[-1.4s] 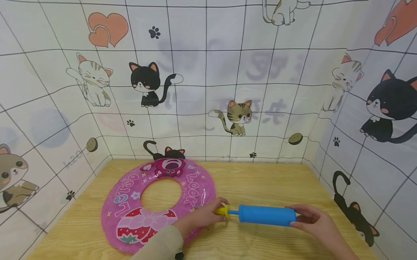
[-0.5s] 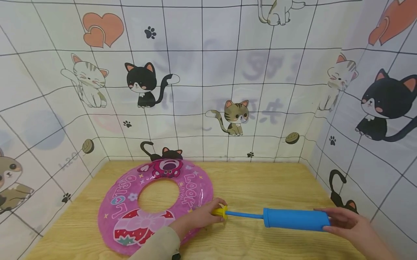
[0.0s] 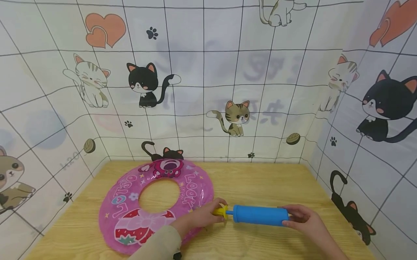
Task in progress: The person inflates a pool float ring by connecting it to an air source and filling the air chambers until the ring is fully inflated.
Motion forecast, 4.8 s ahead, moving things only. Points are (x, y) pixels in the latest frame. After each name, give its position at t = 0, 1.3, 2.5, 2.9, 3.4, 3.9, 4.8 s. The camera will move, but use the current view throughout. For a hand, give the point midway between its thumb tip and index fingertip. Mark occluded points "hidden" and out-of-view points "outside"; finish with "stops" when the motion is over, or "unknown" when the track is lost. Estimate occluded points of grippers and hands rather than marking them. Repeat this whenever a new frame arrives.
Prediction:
blue hand pump with yellow nozzle: (257, 215) (292, 218) (249, 213) (264, 214) (291, 217) (277, 216) (254, 211)
left hand: (229, 213) (229, 213) (229, 212) (229, 212) (229, 213) (226, 210) (221, 211)
right hand: (285, 214) (327, 214) (276, 211) (295, 211) (328, 214) (311, 214) (284, 209)

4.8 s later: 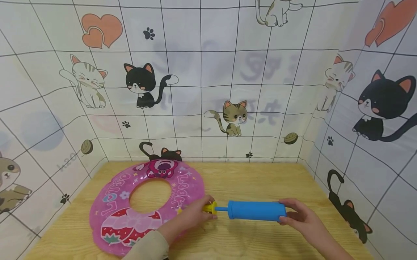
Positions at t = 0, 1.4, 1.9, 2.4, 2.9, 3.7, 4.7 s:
pink inflatable swim ring: (147, 207) (146, 208) (141, 206) (135, 205) (140, 207) (142, 208) (137, 207)
blue hand pump with yellow nozzle: (251, 211) (240, 210) (249, 204) (265, 210) (253, 210) (244, 205) (253, 211)
left hand: (219, 211) (220, 212) (212, 206) (203, 209) (211, 208) (213, 206) (207, 208)
right hand: (282, 208) (266, 208) (278, 202) (298, 207) (284, 209) (273, 205) (284, 212)

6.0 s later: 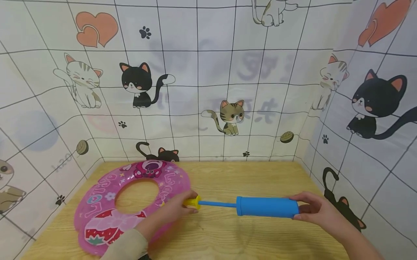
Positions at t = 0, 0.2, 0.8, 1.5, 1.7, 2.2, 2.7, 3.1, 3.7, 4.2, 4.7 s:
blue hand pump with yellow nozzle: (260, 207) (265, 209) (236, 205) (248, 201) (257, 205) (253, 210) (227, 207) (236, 201) (259, 209) (239, 205) (227, 203)
right hand: (294, 206) (299, 208) (264, 203) (281, 200) (291, 203) (285, 207) (253, 205) (265, 197) (292, 204) (268, 202) (254, 200)

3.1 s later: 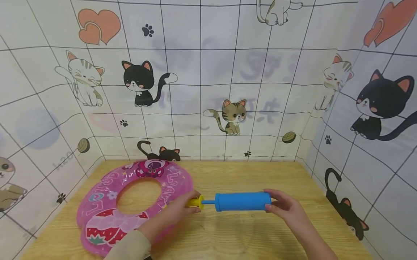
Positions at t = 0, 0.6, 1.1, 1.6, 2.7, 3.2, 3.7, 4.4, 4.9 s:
blue hand pump with yellow nozzle: (238, 201) (261, 209) (242, 205) (229, 203) (241, 204) (226, 203) (246, 204) (246, 205) (233, 204)
left hand: (205, 204) (197, 206) (204, 205) (205, 204) (196, 203) (205, 203) (197, 203) (206, 201) (211, 202)
right hand: (267, 197) (295, 205) (271, 202) (256, 200) (272, 201) (252, 201) (278, 202) (277, 203) (262, 201)

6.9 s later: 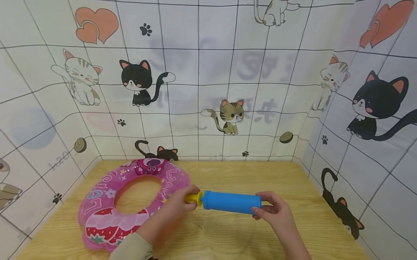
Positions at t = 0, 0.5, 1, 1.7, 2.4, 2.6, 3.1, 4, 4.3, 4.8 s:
pink inflatable swim ring: (135, 204) (128, 201) stops
blue hand pump with yellow nozzle: (228, 202) (251, 203) (246, 202) (219, 203) (244, 204) (253, 206) (239, 203) (234, 203) (248, 205) (254, 203)
left hand: (202, 199) (191, 200) (193, 199) (198, 200) (192, 199) (190, 200) (195, 199) stops
right hand: (257, 202) (284, 202) (278, 199) (245, 202) (276, 203) (287, 204) (270, 201) (263, 202) (282, 203) (288, 200)

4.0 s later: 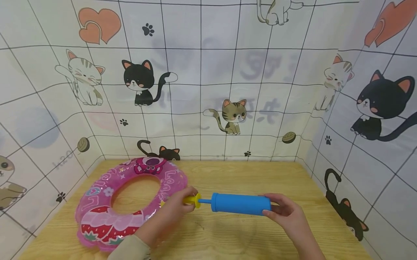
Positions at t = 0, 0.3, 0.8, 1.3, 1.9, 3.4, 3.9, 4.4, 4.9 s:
pink inflatable swim ring: (132, 203) (130, 203) (129, 202) (132, 204) (132, 201) (130, 204) (130, 204) (121, 201) (123, 202)
blue hand pump with yellow nozzle: (237, 204) (250, 205) (257, 204) (231, 202) (234, 198) (225, 203) (234, 200) (249, 200) (243, 201)
left hand: (200, 201) (197, 201) (198, 200) (203, 200) (200, 196) (201, 200) (199, 200) (187, 199) (192, 199)
right hand: (266, 203) (284, 203) (291, 200) (260, 199) (265, 194) (253, 200) (264, 196) (287, 194) (276, 196)

